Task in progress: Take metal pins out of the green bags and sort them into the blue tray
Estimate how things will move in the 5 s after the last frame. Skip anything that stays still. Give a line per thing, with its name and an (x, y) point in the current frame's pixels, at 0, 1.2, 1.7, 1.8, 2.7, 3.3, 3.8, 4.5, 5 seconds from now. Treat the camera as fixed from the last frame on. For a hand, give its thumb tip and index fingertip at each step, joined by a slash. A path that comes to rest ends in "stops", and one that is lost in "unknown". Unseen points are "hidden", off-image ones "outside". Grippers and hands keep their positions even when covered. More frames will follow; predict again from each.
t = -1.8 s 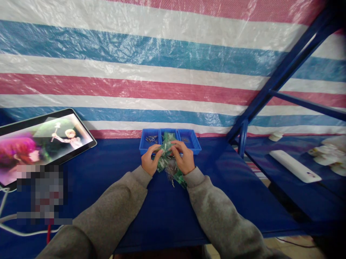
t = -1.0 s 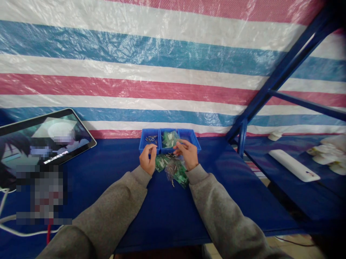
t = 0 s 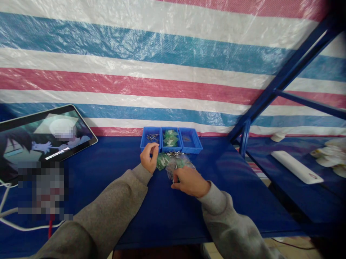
thin metal pin: (174, 181) (166, 148) stops
left hand: (158, 149)/(159, 146) (165, 152)/(167, 149) (162, 149)/(163, 149) (162, 149)/(162, 149) (163, 151)/(163, 150) (164, 151)/(164, 152) (163, 152)/(163, 152) (164, 152)/(165, 153) (161, 150)/(164, 149)
right hand: (173, 187)/(177, 184) (169, 150)/(170, 151) (169, 147)/(170, 152) (169, 148)/(168, 151) (169, 149)/(169, 151) (168, 150)/(168, 153) (172, 146)/(172, 153) stops

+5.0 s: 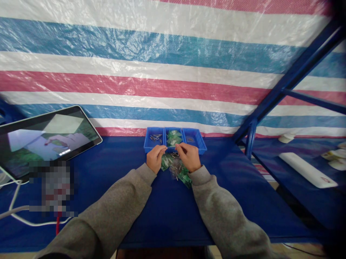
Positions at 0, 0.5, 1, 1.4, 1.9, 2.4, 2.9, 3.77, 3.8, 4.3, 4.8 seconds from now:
left hand: (165, 149)/(168, 149) (165, 150)/(166, 146) (166, 150)/(165, 146) (166, 151)/(165, 156) (167, 151)/(169, 151) (167, 151)/(167, 152) (166, 151)/(167, 148) (162, 150)/(165, 145) (162, 150)/(165, 145) (163, 150)/(166, 144) (163, 150)/(163, 144)
right hand: (177, 145)/(176, 152) (177, 146)/(176, 151) (172, 150)/(172, 152) (171, 151)/(170, 151) (170, 151)/(170, 154) (170, 152)/(169, 154) (176, 146)/(175, 148) (172, 150)/(169, 148) (172, 151)/(168, 148) (170, 153)/(167, 150) (174, 149)/(170, 149)

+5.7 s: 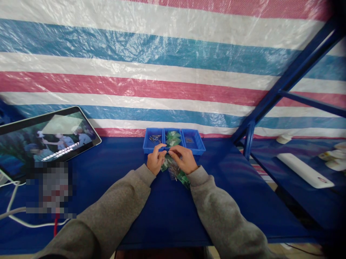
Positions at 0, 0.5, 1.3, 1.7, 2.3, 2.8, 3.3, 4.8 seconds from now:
left hand: (165, 152)/(165, 145) (165, 152)/(165, 161) (166, 152)/(165, 155) (168, 153)/(168, 153) (166, 153)/(164, 149) (168, 153)/(168, 151) (163, 152)/(162, 162) (168, 154)/(169, 151)
right hand: (171, 153)/(169, 153) (172, 151)/(170, 151) (175, 147)/(174, 155) (176, 147)/(175, 153) (170, 155)/(168, 155) (174, 149)/(173, 152) (171, 152)/(170, 156) (172, 152)/(176, 164)

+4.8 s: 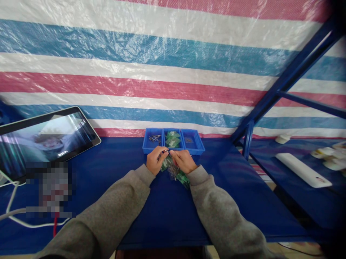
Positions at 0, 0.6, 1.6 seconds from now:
left hand: (167, 154)/(168, 151) (165, 152)/(164, 158) (168, 153)/(167, 156)
right hand: (171, 152)/(176, 165) (170, 152)/(170, 156) (174, 148)/(174, 155)

